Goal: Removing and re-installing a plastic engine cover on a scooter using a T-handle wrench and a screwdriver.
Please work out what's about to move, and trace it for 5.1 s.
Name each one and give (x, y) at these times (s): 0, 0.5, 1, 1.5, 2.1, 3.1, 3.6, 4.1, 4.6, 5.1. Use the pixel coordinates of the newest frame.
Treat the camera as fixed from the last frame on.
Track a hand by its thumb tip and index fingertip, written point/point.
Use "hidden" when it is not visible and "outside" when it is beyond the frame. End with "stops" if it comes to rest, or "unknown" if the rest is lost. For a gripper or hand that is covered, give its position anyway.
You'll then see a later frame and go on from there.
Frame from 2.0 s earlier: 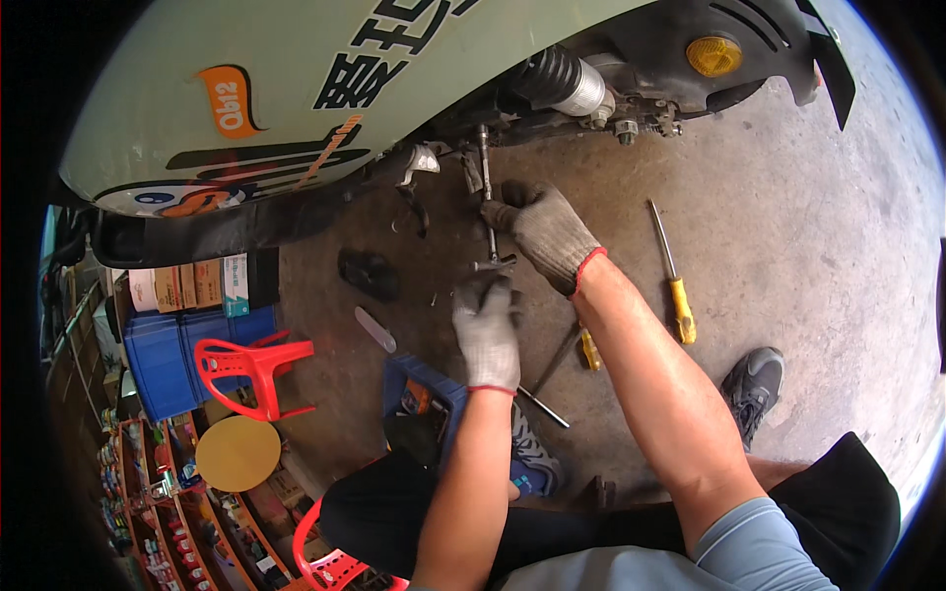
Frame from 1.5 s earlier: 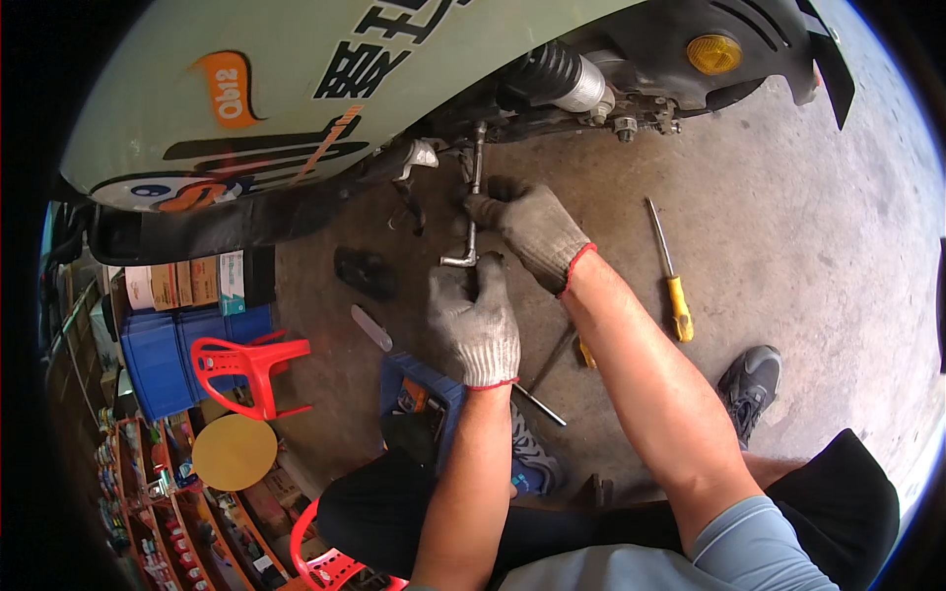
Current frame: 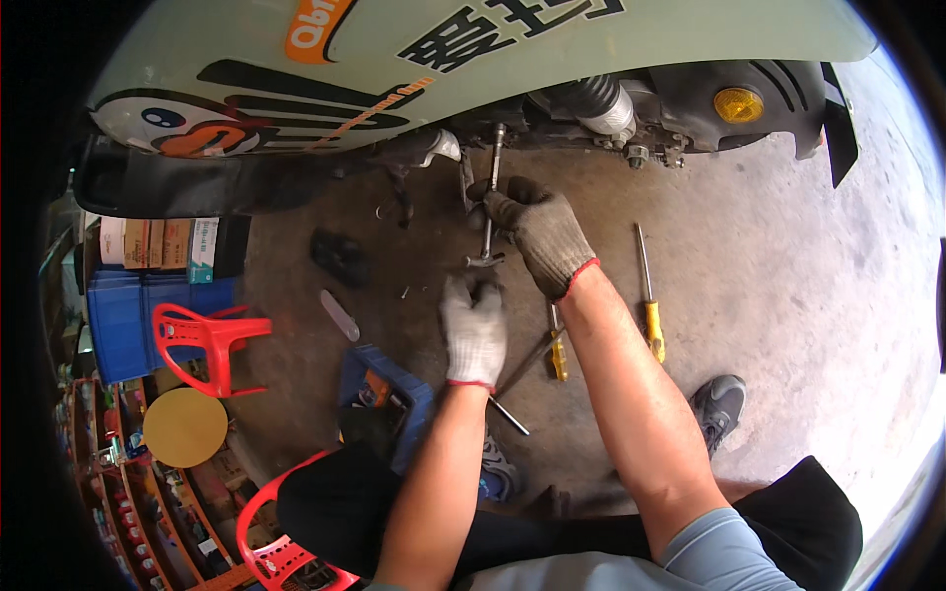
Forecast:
short T-handle socket wrench: (492, 195) (484, 197) (485, 194) (490, 193) (487, 193) (548, 265) (614, 371) stops
long T-handle socket wrench: (544, 346) (544, 346) (544, 346) (544, 346) (544, 346) (567, 330) (549, 302) (523, 247) (493, 254) (484, 258)
left hand: (489, 261)/(500, 263) (500, 259)/(490, 259) (464, 246)/(497, 251) (469, 252)/(488, 268) (462, 244)/(471, 258) (545, 318)/(543, 315) (540, 326)/(527, 318) (527, 259)/(520, 257) (489, 258)/(489, 249) (382, 296)/(413, 298)
right hand: (492, 197)/(485, 193) (484, 195)/(473, 192) (487, 197)/(475, 194) (494, 196)/(485, 193) (491, 196)/(480, 192) (565, 285)/(576, 268) (575, 350)/(583, 337) (520, 333)/(533, 321) (480, 353)/(500, 342) (467, 345)/(488, 340)

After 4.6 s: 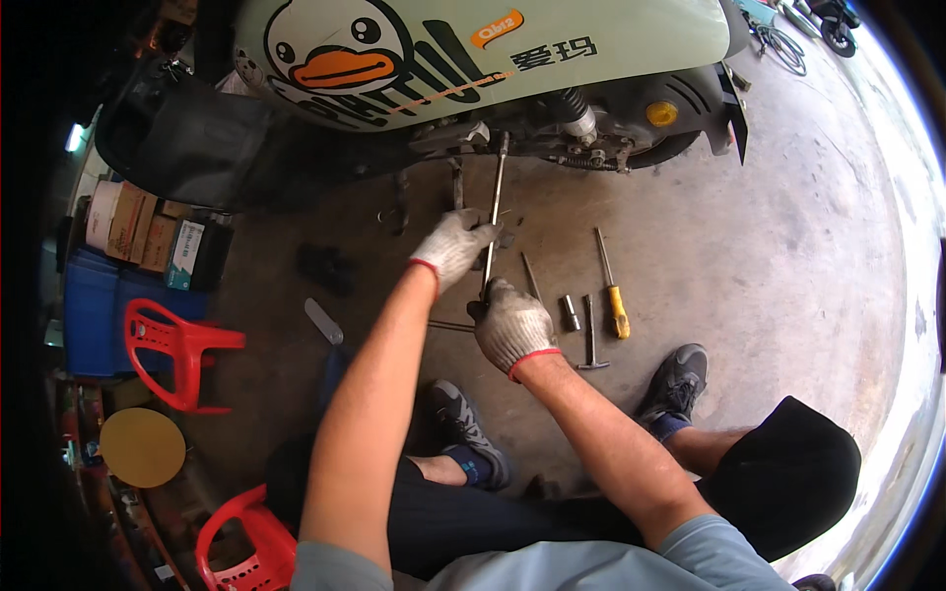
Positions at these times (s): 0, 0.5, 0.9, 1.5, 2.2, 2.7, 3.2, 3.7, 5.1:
long T-handle socket wrench: (492, 229) (489, 228) (491, 227) (495, 227) (500, 224) (506, 224) (504, 225) (602, 252) (619, 242)
left hand: (491, 229)/(488, 229) (402, 255)/(431, 254) (400, 246)/(429, 261) (416, 242)/(444, 264) (462, 242)/(481, 275) (508, 247)/(518, 282) (505, 249)/(514, 282) (541, 252)/(550, 257) (638, 196)/(645, 206)
right hand: (481, 307)/(496, 302) (472, 296)/(487, 297) (475, 279)/(479, 285) (483, 281)/(480, 284) (487, 281)/(474, 286) (493, 275)/(478, 274) (491, 280)/(480, 278) (588, 308)/(578, 312) (623, 321)/(629, 304)

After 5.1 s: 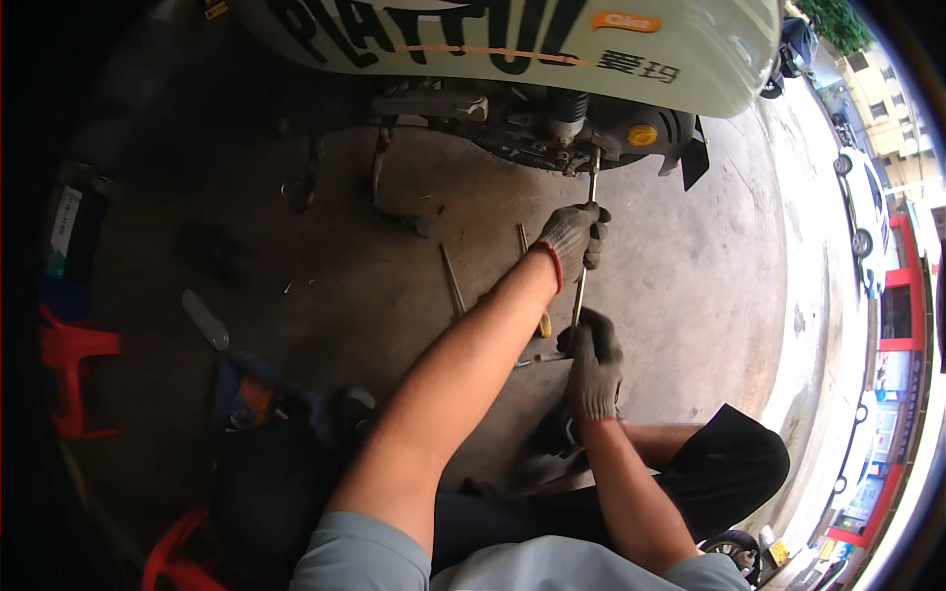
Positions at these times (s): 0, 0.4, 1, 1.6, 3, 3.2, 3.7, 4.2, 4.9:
left hand: (600, 206)/(606, 217) (602, 200)/(608, 211) (609, 199)/(614, 208) (613, 189)/(617, 197) (611, 182)/(616, 189) (611, 179)/(614, 184) stops
right hand: (581, 328)/(583, 311) (594, 328)/(561, 309) (594, 352)/(576, 349) (603, 357)/(585, 353) (591, 357)/(593, 354) (596, 349)/(577, 346) (581, 342)/(610, 315) (623, 342)/(611, 334) (601, 308)/(587, 296)

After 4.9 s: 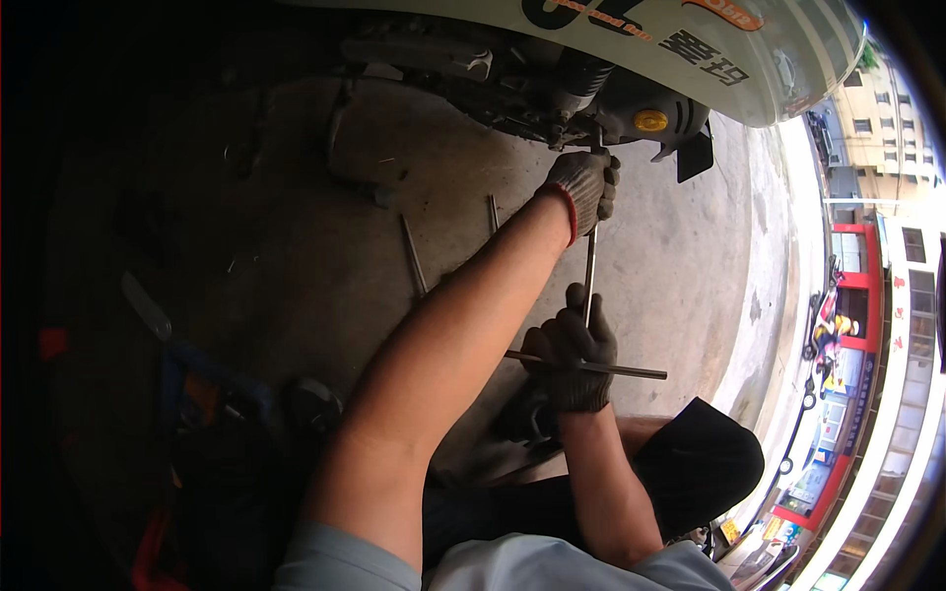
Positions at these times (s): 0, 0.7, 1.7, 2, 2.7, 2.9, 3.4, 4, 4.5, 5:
long T-handle socket wrench: (593, 248) (585, 247) (578, 248) (576, 247) (588, 247) (585, 249) (583, 252) (592, 255) (478, 268) (389, 324)
left hand: (611, 155)/(615, 165) (610, 156)/(614, 165) (608, 153)/(610, 163) (608, 155)/(610, 162) (610, 153)/(614, 159) (608, 153)/(612, 161) (600, 152)/(604, 157) (607, 146)/(613, 159) (345, 166)/(330, 159) (157, 234)/(149, 239)
right hand: (590, 308)/(577, 295) (580, 353)/(558, 350) (573, 325)/(562, 303) (612, 341)/(600, 325) (577, 321)/(572, 302) (571, 318)/(563, 304) (568, 317)/(556, 308) (578, 322)/(566, 314) (480, 357)/(474, 350) (426, 386)/(418, 361)

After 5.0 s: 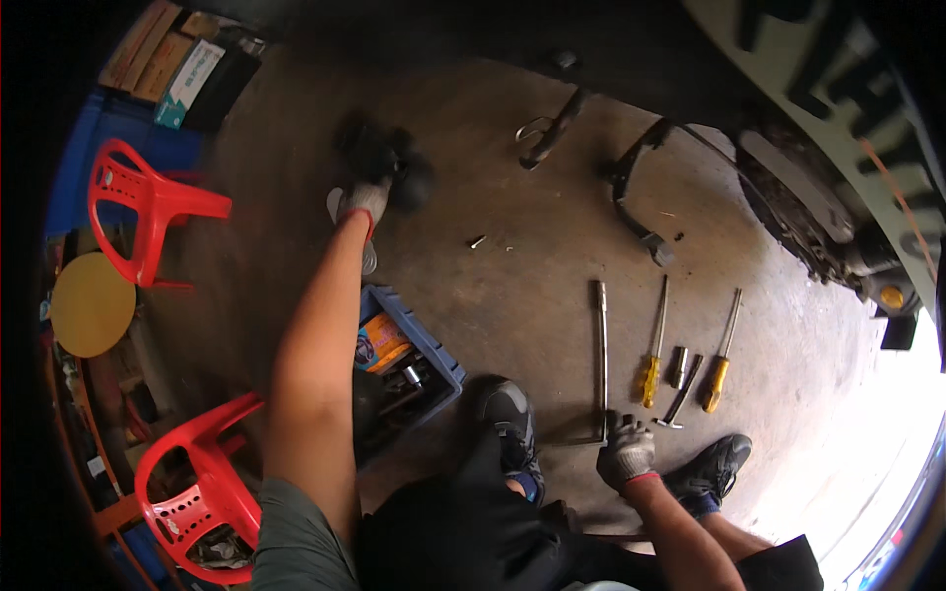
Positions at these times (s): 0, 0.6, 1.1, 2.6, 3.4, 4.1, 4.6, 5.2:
long T-handle socket wrench: (603, 365) (596, 361) (596, 361) (596, 361) (596, 361) (593, 367) (639, 372) (608, 374)
black oblong plastic cover: (383, 160) (388, 163) (532, 242) (545, 281) (547, 279) (528, 283) stops
small silver bolt: (477, 242) (538, 278) (602, 318) hidden (577, 339) (561, 336) (547, 343) (550, 341)
left hand: (391, 170)/(376, 169) (392, 158)/(399, 156) (530, 278)/(524, 249) (552, 314)/(559, 304) (548, 314)/(555, 298) (529, 312)/(532, 302) (525, 316)/(519, 295) (525, 316)/(516, 292)
right hand: (611, 436)/(615, 411) (491, 262)/(488, 253) (600, 326)/(606, 318) (592, 342)/(590, 336) (623, 342)/(623, 331) (594, 403)/(610, 395) (658, 424)/(654, 409) (627, 429)/(632, 419)

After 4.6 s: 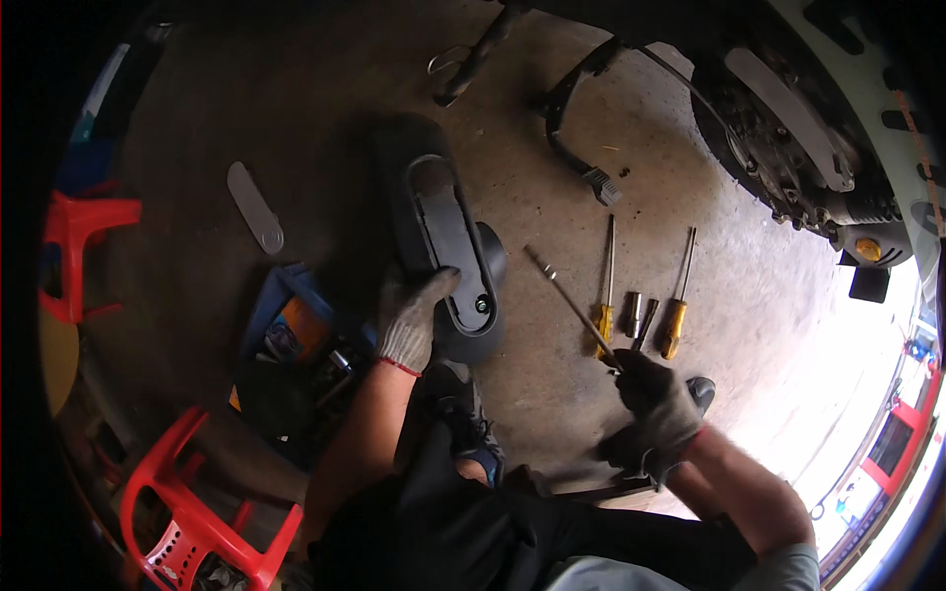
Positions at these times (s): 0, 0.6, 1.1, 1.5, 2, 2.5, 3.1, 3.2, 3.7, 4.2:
short T-handle socket wrench: (646, 328) (646, 328) (645, 333) (592, 328) (548, 347) (542, 356) (554, 332) (553, 332) (542, 329) (559, 347)
long T-handle socket wrench: (594, 331) (558, 338) stops
black oblong plastic cover: (440, 239) (439, 236) (462, 253) (465, 246) (481, 242) (462, 250) (461, 253) (465, 254) stops
small silver bolt: (482, 306) (485, 303) (503, 315) (508, 313) hidden hidden hidden hidden hidden hidden
left hand: (452, 277)/(443, 253) (452, 277)/(440, 249) (467, 286)/(462, 265) (476, 283)/(467, 257) (495, 299)/(475, 273) (485, 298)/(468, 268) (467, 300)/(461, 263) (468, 302)/(462, 264) (487, 301)/(482, 269) (481, 303)/(471, 270)
right hand: (619, 384)/(613, 366) (583, 384)/(587, 373) (628, 358)/(645, 361) (623, 357)/(618, 346) (568, 360)/(572, 356) (541, 401)/(537, 383) (560, 354)/(545, 334) (558, 360)/(544, 340) (548, 345)/(534, 331) (562, 367)/(545, 341)

